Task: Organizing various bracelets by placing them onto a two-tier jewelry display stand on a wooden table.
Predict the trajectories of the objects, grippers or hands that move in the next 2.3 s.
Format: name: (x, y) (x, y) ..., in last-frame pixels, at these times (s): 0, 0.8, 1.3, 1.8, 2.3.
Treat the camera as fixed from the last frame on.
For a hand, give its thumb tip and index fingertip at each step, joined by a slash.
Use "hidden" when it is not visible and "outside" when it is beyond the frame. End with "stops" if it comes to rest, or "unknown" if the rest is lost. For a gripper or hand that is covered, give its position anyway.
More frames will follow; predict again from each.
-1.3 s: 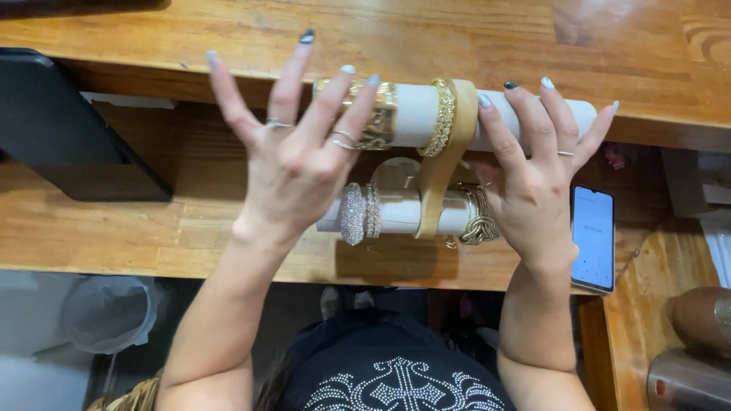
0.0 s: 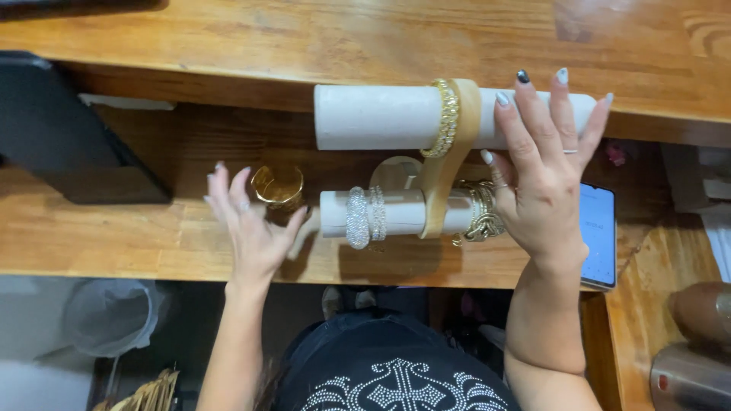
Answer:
silver rhinestone bangle: hidden (500, 211) (546, 210) (503, 248) (498, 242)
left hand: (304, 211)/(247, 172) (343, 234)/(343, 196) (338, 226)/(333, 192) (336, 226)/(331, 192) (375, 258)/(353, 196)
right hand: (497, 144)/(499, 106) (471, 242)/(493, 182) (515, 226)/(557, 192) (480, 256)/(520, 232) (477, 259)/(524, 211)

